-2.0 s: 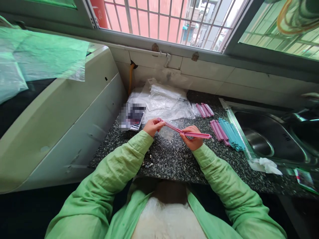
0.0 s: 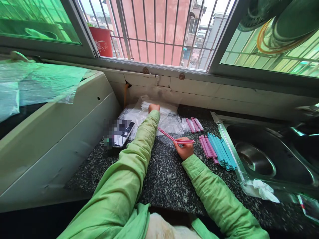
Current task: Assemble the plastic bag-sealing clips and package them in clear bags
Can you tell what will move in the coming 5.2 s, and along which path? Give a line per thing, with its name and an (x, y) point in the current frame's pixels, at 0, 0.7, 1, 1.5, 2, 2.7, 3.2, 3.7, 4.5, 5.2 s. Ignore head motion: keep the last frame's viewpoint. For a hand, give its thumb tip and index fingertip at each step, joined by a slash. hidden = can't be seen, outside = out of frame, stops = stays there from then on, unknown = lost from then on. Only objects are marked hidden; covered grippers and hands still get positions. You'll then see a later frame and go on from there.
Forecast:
pink bag-sealing clip: (175, 141) (174, 143) (173, 147) (170, 149) (170, 148) (168, 150) (163, 149) (162, 148) stops
left hand: (159, 106)/(160, 107) (157, 127)/(153, 133) (155, 134)/(151, 140) (154, 137)/(149, 141) (152, 135)/(146, 140) (154, 138)/(148, 143) (156, 140)/(149, 145) stops
right hand: (174, 141)/(175, 142) (173, 144)/(174, 144) (172, 148)/(173, 148) (170, 150)/(171, 150) (172, 150)/(173, 148) (171, 151)/(172, 149) (171, 152)/(170, 148) (169, 152)/(167, 149) (168, 153)/(166, 150) (167, 154)/(166, 152)

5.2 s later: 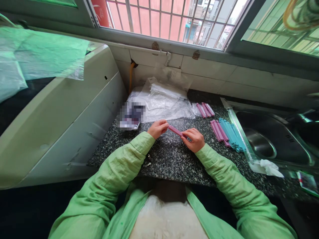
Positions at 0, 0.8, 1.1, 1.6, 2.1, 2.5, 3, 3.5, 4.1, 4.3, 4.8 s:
left hand: (173, 123)/(166, 128) (174, 126)/(169, 128) (174, 126)/(167, 129) (172, 126)/(166, 128) (173, 129)/(168, 129) (174, 130)/(169, 129) (175, 130)/(169, 130) (175, 130)/(168, 130) (173, 127)/(166, 129) (172, 125)/(164, 127) (171, 125)/(163, 128)

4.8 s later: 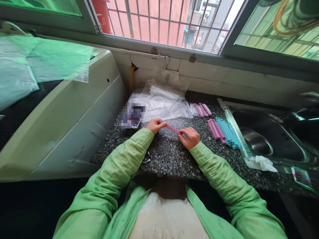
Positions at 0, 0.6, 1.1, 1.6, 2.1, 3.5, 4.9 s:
pink bag-sealing clip: (172, 129) (176, 127) (191, 126) (209, 127) (216, 129) (214, 127) hidden
left hand: (169, 123)/(162, 127) (171, 121)/(168, 125) (186, 118)/(182, 121) (204, 117)/(202, 118) (214, 117)/(210, 117) (212, 115)/(210, 114) (197, 106)/(195, 105)
right hand: (178, 133)/(178, 133) (181, 133)/(182, 132) (193, 132)/(194, 131) (209, 132)/(211, 132) (220, 132)/(220, 132) (219, 130)/(220, 132) (200, 116)/(201, 116)

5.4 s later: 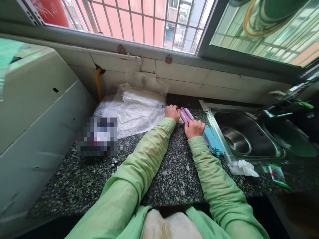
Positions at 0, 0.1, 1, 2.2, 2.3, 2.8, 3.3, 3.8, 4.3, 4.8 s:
pink bag-sealing clip: (183, 117) (184, 117) (157, 134) (146, 147) (145, 147) (145, 147) (143, 148) stops
left hand: (179, 110)/(178, 109) (180, 110)/(178, 110) (150, 125)/(147, 124) (140, 139)/(136, 144) (139, 139)/(135, 144) (141, 139)/(138, 144) (142, 140)/(138, 146) (139, 132)/(138, 146) (140, 135)/(140, 146) (140, 135)/(140, 146)
right hand: (187, 123)/(189, 123) (187, 124)/(189, 124) (164, 140)/(166, 140) (154, 151)/(157, 151) (154, 151)/(157, 151) (146, 152)/(149, 146) (146, 150)/(149, 148) (147, 150)/(149, 149) (147, 151)/(150, 150) (146, 152)/(150, 151)

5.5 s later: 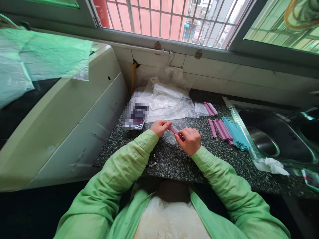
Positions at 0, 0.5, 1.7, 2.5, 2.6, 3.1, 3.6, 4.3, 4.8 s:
left hand: (175, 121)/(171, 129) (174, 121)/(169, 130) (174, 119)/(168, 129) (173, 118)/(167, 128) (173, 118)/(167, 128) (172, 123)/(169, 129) (176, 128)/(176, 129) (176, 127)/(171, 130) (175, 124)/(170, 128)
right hand: (175, 134)/(179, 135) (176, 134)/(179, 136) (177, 134)/(179, 137) (177, 134)/(179, 136) (177, 134)/(179, 135) (178, 133)/(180, 134) (180, 131)/(182, 134) (180, 132)/(182, 133) (182, 131)/(183, 132)

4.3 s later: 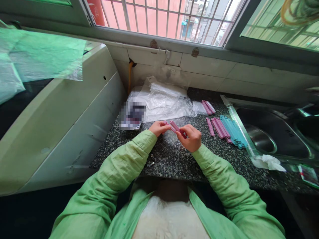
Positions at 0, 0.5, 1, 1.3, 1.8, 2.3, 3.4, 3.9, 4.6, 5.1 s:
pink bag-sealing clip: (175, 127) (176, 129) (179, 130) (181, 131) (181, 129) (181, 127) (181, 128) (192, 120) (191, 120) (188, 122)
left hand: (174, 126)/(169, 129) (172, 123)/(168, 127) (170, 121)/(165, 125) (167, 120)/(163, 123) (164, 117)/(161, 121) (164, 116)/(157, 120) (170, 120)/(167, 123) (178, 91)/(173, 94) (168, 88)/(169, 88) (174, 102)/(170, 108)
right hand: (177, 131)/(179, 133) (180, 130)/(180, 131) (184, 129)/(184, 130) (185, 129)/(187, 130) (189, 129)/(190, 129) (191, 129)/(192, 128) (181, 129)/(182, 129) (192, 120)/(191, 121) (190, 120)/(189, 121) (188, 122)/(188, 122)

